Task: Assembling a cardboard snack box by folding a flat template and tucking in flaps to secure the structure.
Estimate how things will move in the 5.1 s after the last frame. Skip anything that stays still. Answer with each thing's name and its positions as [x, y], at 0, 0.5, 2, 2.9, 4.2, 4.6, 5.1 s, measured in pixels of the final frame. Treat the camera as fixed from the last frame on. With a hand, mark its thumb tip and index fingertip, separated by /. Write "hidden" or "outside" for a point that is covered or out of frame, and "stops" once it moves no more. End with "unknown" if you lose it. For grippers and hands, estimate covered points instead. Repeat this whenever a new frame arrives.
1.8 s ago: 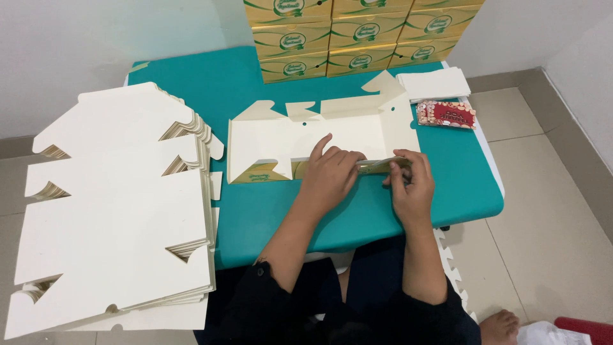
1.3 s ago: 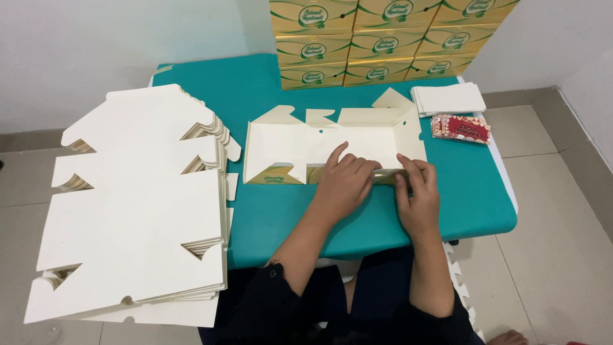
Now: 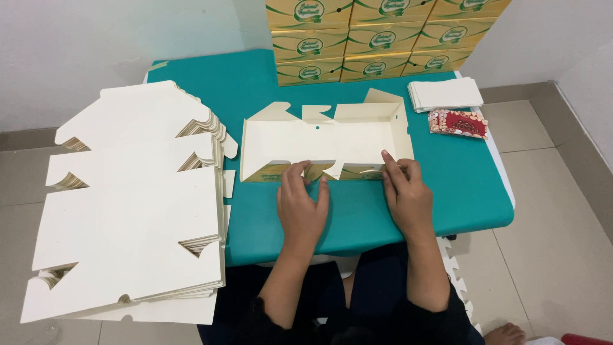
yellow and white cardboard snack box: [328, 141] [329, 137] [344, 133] [344, 151] [337, 145] [345, 139] [368, 141]
left hand: [322, 180]/[308, 162] [337, 171]/[337, 167] [377, 167]/[379, 161] [329, 193]/[335, 189] [307, 190]/[304, 188] [310, 179]/[308, 175] [338, 188]/[339, 181]
right hand: [387, 171]/[382, 151] [386, 172]/[381, 151] [388, 173]/[381, 157] [429, 166]/[411, 162] [374, 178]/[364, 179] [382, 179]/[375, 181] [371, 178]/[369, 177]

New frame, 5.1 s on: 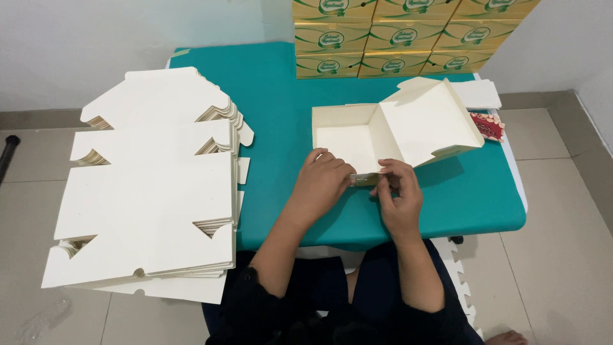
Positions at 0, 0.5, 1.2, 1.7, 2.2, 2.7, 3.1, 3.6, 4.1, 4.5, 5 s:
yellow and white cardboard snack box: [383, 137] [386, 134] [386, 133] [386, 134] [386, 135] [387, 132] [356, 146] [351, 149] stops
white folded paper napkin: [476, 93] [476, 93] [476, 93] [476, 93] [476, 93] [476, 93] [476, 93] [476, 93] [476, 93] [473, 82] [484, 70]
left hand: [350, 182]/[350, 175] [352, 180]/[352, 174] [356, 180]/[355, 169] [343, 167]/[340, 165] [349, 177]/[352, 174] [354, 179]/[354, 175] [276, 146]/[275, 136] [311, 159]/[309, 143] stops
right hand: [384, 173]/[382, 172] [378, 176]/[368, 170] [367, 178]/[360, 165] [366, 180]/[359, 166] [365, 180]/[360, 168] [358, 185]/[358, 172] [382, 183]/[388, 168] [390, 176]/[391, 170] [442, 114]/[443, 111] [450, 96]/[452, 99] [482, 81]/[481, 80]

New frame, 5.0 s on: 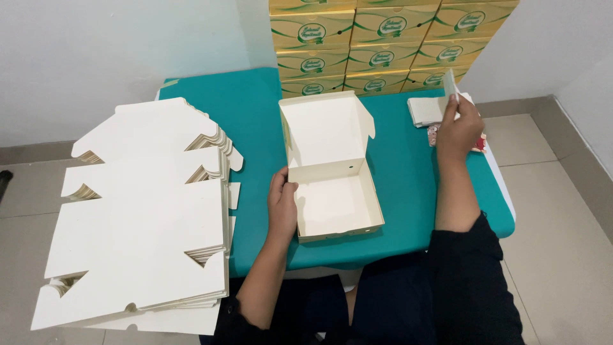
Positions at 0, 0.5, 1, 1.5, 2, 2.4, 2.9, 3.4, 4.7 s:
yellow and white cardboard snack box: [331, 168] [330, 168] [330, 167] [325, 167] [318, 173] [316, 170] [320, 168] [335, 168] [338, 176]
white folded paper napkin: [451, 90] [352, 150] [309, 200] [315, 199] [329, 198] stops
red thank-you card: [479, 143] [479, 143] [479, 143] [479, 143] [479, 143] [472, 132] [470, 129] [338, 193] [330, 222]
left hand: [293, 184]/[294, 167] [292, 184]/[292, 166] [293, 186]/[295, 166] [293, 186]/[293, 166] [283, 190]/[280, 169] [285, 187]/[283, 169] [283, 185]/[280, 167] [295, 185]/[293, 165] [279, 176]/[289, 154]
right hand: [455, 98]/[454, 96] [391, 138]/[383, 132] [317, 210]/[318, 201] [328, 196]/[325, 195] [459, 160]/[460, 140] [456, 146]/[457, 139] [463, 142]/[467, 142] [360, 191]/[350, 183] [400, 139]/[384, 132]

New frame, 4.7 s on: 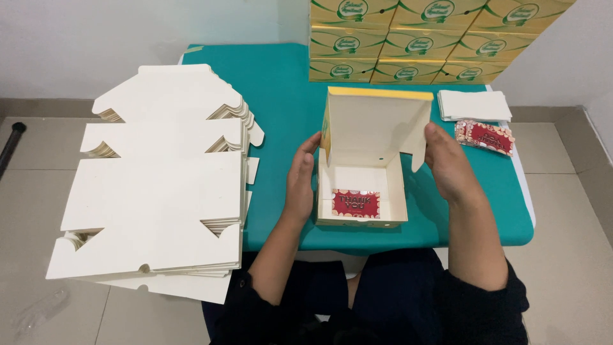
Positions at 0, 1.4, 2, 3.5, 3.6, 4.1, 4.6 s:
yellow and white cardboard snack box: [367, 161] [363, 184] stops
left hand: [309, 153]/[319, 132] [322, 176]/[324, 141] [320, 182]/[324, 145] [327, 217]/[330, 208] [325, 216]/[330, 209] [325, 219]/[328, 215] [326, 230]/[327, 213]
right hand: [438, 129]/[418, 121] [420, 173]/[411, 150] [416, 175]/[411, 147] [405, 220]/[403, 209] [407, 220]/[403, 210] [406, 221]/[403, 211] [383, 229]/[398, 204]

